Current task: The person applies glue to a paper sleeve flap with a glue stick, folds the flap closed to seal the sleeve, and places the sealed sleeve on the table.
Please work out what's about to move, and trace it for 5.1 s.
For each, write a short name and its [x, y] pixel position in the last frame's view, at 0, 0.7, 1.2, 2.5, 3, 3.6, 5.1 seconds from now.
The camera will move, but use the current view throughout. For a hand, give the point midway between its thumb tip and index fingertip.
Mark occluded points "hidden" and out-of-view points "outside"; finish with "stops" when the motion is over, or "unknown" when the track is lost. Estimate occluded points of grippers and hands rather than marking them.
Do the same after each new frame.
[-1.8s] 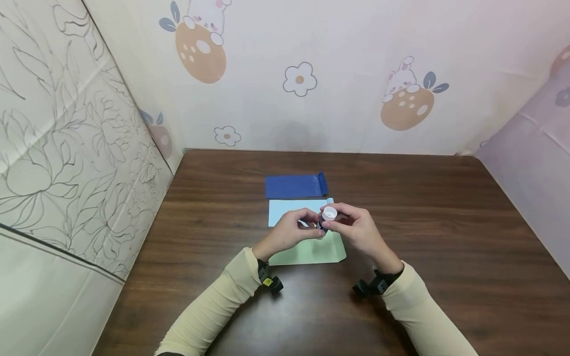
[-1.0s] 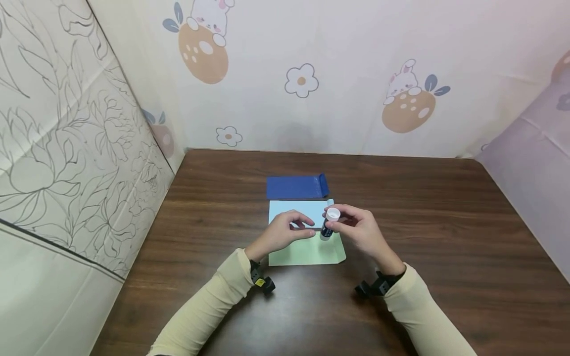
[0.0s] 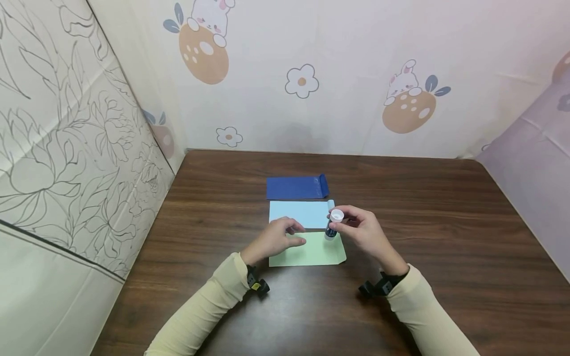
navy and white glue stick: [333, 226] [335, 228] [335, 231] [336, 233] [334, 232] [335, 242] [336, 234]
left hand: [314, 239] [314, 255] [309, 255] [310, 252] stops
right hand: [340, 219] [340, 222] [341, 225] [341, 227] [340, 228] [338, 241] [342, 228]

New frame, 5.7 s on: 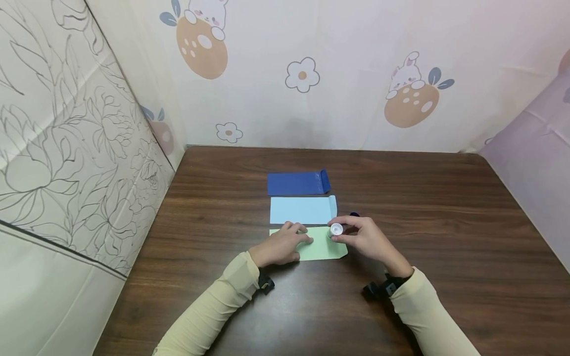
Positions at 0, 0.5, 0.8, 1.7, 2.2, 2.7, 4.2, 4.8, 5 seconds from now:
navy and white glue stick: [335, 234] [337, 237] [336, 242] [336, 232] [334, 235] [333, 243] [338, 234] [341, 226] [345, 220]
right hand: [339, 233] [340, 236] [340, 239] [342, 228] [338, 235] [338, 238] [344, 224] [354, 214] [359, 209]

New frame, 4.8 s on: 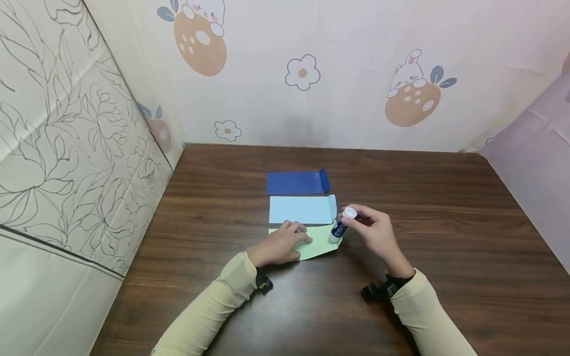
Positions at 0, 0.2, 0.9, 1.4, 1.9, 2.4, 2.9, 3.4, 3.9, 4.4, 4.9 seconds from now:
navy and white glue stick: [341, 226] [346, 220] [346, 222] [350, 223] [354, 221] [354, 223] stops
left hand: [314, 248] [314, 248] [317, 248] [319, 247] [331, 244] [340, 240] [339, 241] [336, 242] [332, 246] [334, 248] [339, 251]
right hand: [354, 215] [359, 210] [360, 210] [363, 211] [367, 209] [367, 209] [366, 210] stops

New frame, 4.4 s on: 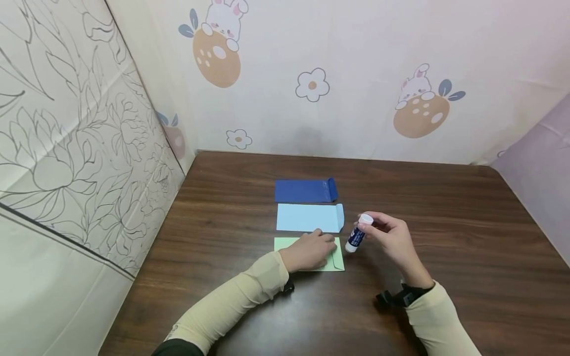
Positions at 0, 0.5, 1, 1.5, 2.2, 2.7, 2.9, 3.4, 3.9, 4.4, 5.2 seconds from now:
left hand: [340, 256] [346, 260] [340, 263] [341, 260] [344, 256] [340, 256] [341, 257] [339, 263] [340, 254] [323, 232] [316, 227]

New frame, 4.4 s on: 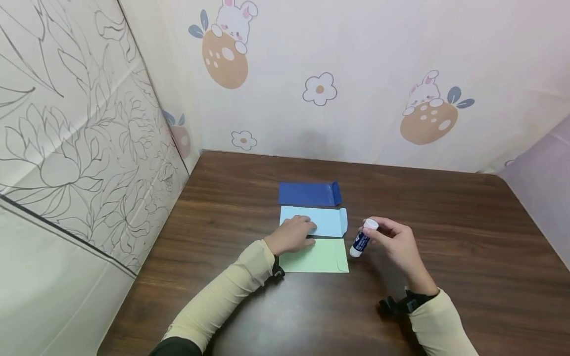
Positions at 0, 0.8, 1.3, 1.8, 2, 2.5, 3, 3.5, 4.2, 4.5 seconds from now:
navy and white glue stick: [362, 239] [364, 238] [365, 237] [363, 238] [362, 236] [361, 232] [356, 225] [351, 214] [341, 206] [339, 206]
left hand: [326, 236] [319, 231] [322, 228] [323, 227] [324, 226] [327, 226] [327, 226] [330, 225] stops
right hand: [375, 225] [377, 225] [377, 224] [375, 224] [375, 223] [374, 219] [367, 213] [362, 204] [350, 200] [347, 201]

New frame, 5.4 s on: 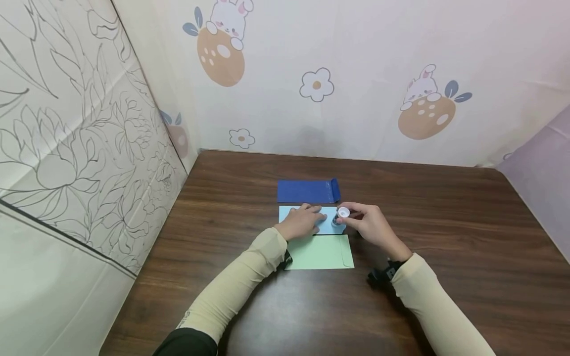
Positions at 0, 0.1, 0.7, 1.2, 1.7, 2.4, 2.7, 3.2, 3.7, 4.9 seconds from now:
right hand: [347, 214] [348, 215] [349, 207] [350, 203] [345, 206] [345, 209] [345, 215] [349, 211] [344, 211] [347, 221]

